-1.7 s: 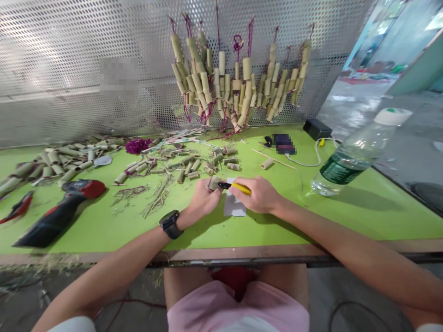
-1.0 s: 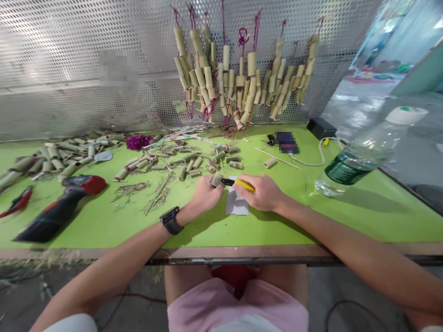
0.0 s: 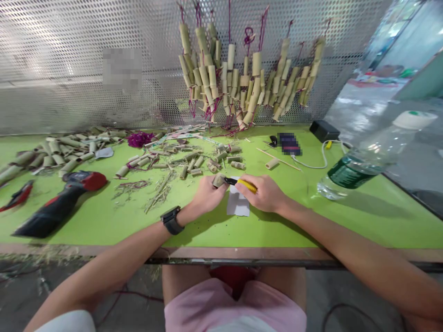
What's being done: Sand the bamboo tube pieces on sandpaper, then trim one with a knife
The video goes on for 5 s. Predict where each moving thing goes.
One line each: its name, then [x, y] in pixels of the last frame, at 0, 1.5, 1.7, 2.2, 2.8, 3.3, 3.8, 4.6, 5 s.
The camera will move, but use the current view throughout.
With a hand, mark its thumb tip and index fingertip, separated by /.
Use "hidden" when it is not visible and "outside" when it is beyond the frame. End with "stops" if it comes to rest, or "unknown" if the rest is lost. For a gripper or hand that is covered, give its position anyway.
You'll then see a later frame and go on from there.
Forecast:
yellow and black utility knife: [242, 183] [250, 174] [243, 182] [244, 184] [258, 167] [244, 183] [242, 185] [245, 183] [245, 183]
left hand: [227, 182]/[216, 190] [221, 165]/[222, 174] [218, 163]/[228, 173] [222, 163]/[231, 182] [223, 165]/[233, 183] [222, 164]/[222, 188] [217, 162]/[217, 187] [220, 165]/[221, 191] [223, 166]/[226, 190]
right hand: [234, 186]/[238, 192] [241, 176]/[247, 184] [236, 185]/[241, 189] [237, 186]/[240, 192] [247, 169]/[249, 177] [236, 186]/[242, 192] [235, 187]/[242, 193] [239, 183]/[243, 189] [240, 182]/[245, 189]

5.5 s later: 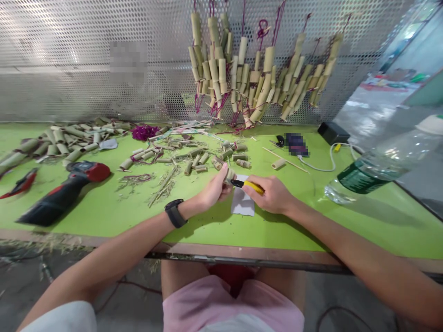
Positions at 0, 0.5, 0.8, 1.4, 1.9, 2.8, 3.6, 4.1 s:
yellow and black utility knife: [248, 184] [266, 166] [249, 183] [250, 184] [248, 186] [267, 165] [246, 185] [248, 184]
short bamboo tube piece: [230, 177] [230, 179] [228, 176] [229, 178] [229, 178] [234, 186] [228, 177] [225, 175]
left hand: [228, 160]/[231, 183] [231, 165]/[232, 188] [225, 159]/[232, 180] [230, 163]/[230, 186] [227, 161]/[229, 184] [233, 167]/[231, 191] [229, 162]/[227, 186] [221, 158]/[227, 179]
right hand: [241, 187]/[246, 193] [255, 168]/[258, 177] [242, 187]/[247, 192] [244, 185]/[247, 189] [241, 189]/[244, 192] [253, 167]/[257, 178] [240, 186]/[246, 189] [240, 187]/[244, 190]

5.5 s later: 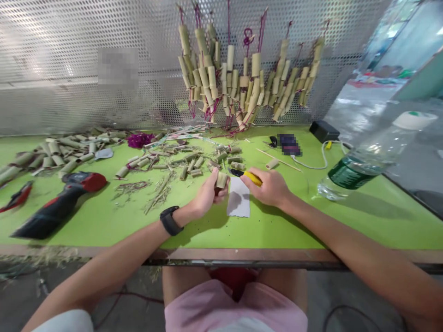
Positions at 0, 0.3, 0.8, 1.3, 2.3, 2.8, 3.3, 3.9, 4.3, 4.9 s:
yellow and black utility knife: [248, 175] [242, 185] [258, 168] [242, 185] [240, 184] [259, 166] [242, 185] [253, 171] [248, 176] [245, 183]
short bamboo tube piece: [221, 181] [222, 180] [229, 197] [221, 179] [220, 179] [231, 194] [222, 183] [215, 174] [216, 174] [222, 178]
left hand: [218, 164]/[225, 185] [218, 162]/[225, 184] [226, 172]/[224, 201] [217, 161]/[222, 184] [216, 162]/[222, 184] [224, 171]/[225, 198] [220, 166]/[222, 192] [227, 166]/[220, 175] [217, 157]/[219, 182] [221, 164]/[224, 183]
right hand: [239, 177]/[248, 185] [234, 189]/[242, 194] [245, 170]/[253, 181] [235, 186]/[243, 193] [234, 187]/[242, 193] [245, 168]/[253, 180] [235, 186]/[243, 192] [243, 172]/[251, 184] [239, 179]/[251, 189] [237, 185]/[247, 193]

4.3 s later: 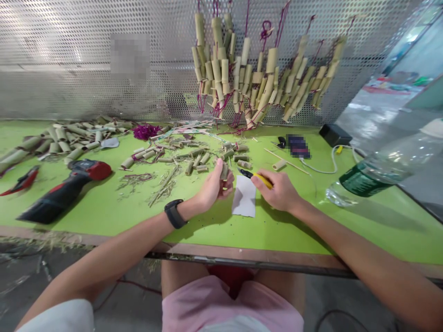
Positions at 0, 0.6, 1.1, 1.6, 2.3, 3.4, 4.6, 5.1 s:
yellow and black utility knife: [258, 176] [253, 183] [253, 182] [253, 183] [272, 165] [249, 185] [252, 182] [248, 185]
short bamboo tube piece: [224, 172] [230, 176] [231, 178] [230, 177] [234, 183] [229, 177] stops
left hand: [227, 154]/[227, 180] [230, 161]/[232, 181] [231, 162]/[233, 183] [228, 163]/[234, 182] [233, 166]/[233, 190] [226, 161]/[229, 183] [226, 160]/[230, 181] [227, 162]/[230, 186]
right hand: [249, 178]/[259, 189] [245, 185]/[255, 193] [246, 184]/[255, 193] [244, 186]/[254, 193] [258, 165]/[265, 178] [242, 186]/[252, 194] [243, 183]/[252, 191] [241, 186]/[248, 193]

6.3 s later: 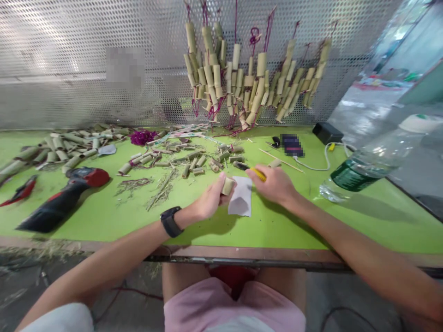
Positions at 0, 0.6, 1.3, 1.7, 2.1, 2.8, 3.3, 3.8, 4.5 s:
yellow and black utility knife: [253, 171] [244, 185] [248, 180] [244, 185] [242, 182] [245, 183] [251, 174] [244, 184] [244, 185]
short bamboo tube piece: [228, 186] [226, 179] stops
left hand: [227, 167]/[229, 191] [222, 162]/[228, 183] [220, 161]/[224, 185] [220, 165]/[224, 187] [223, 167]/[219, 193] [221, 164]/[220, 188] [223, 163]/[229, 186] [223, 164]/[225, 189] [221, 162]/[224, 188]
right hand: [244, 174]/[253, 186] [237, 188]/[245, 194] [240, 179]/[251, 190] [236, 187]/[246, 195] [239, 178]/[247, 187] [236, 185]/[246, 194] [242, 173]/[252, 185] [236, 185]/[248, 194] [237, 187]/[247, 195]

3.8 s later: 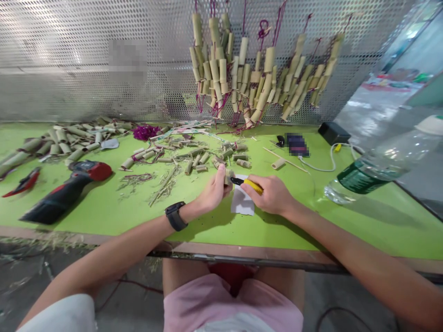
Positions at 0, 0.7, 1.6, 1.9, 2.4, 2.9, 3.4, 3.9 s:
yellow and black utility knife: [248, 183] [248, 183] [247, 181] [246, 183] [273, 161] [248, 182] [266, 164] [247, 182]
short bamboo tube piece: [228, 178] [229, 178] [223, 175] [227, 178] [235, 190] [228, 179] stops
right hand: [240, 183]/[251, 192] [240, 185]/[250, 193] [239, 183]/[251, 191] [238, 185]/[249, 193] [258, 158]/[266, 174] [241, 185]/[248, 193] [254, 163]/[263, 177] [241, 185]/[249, 192]

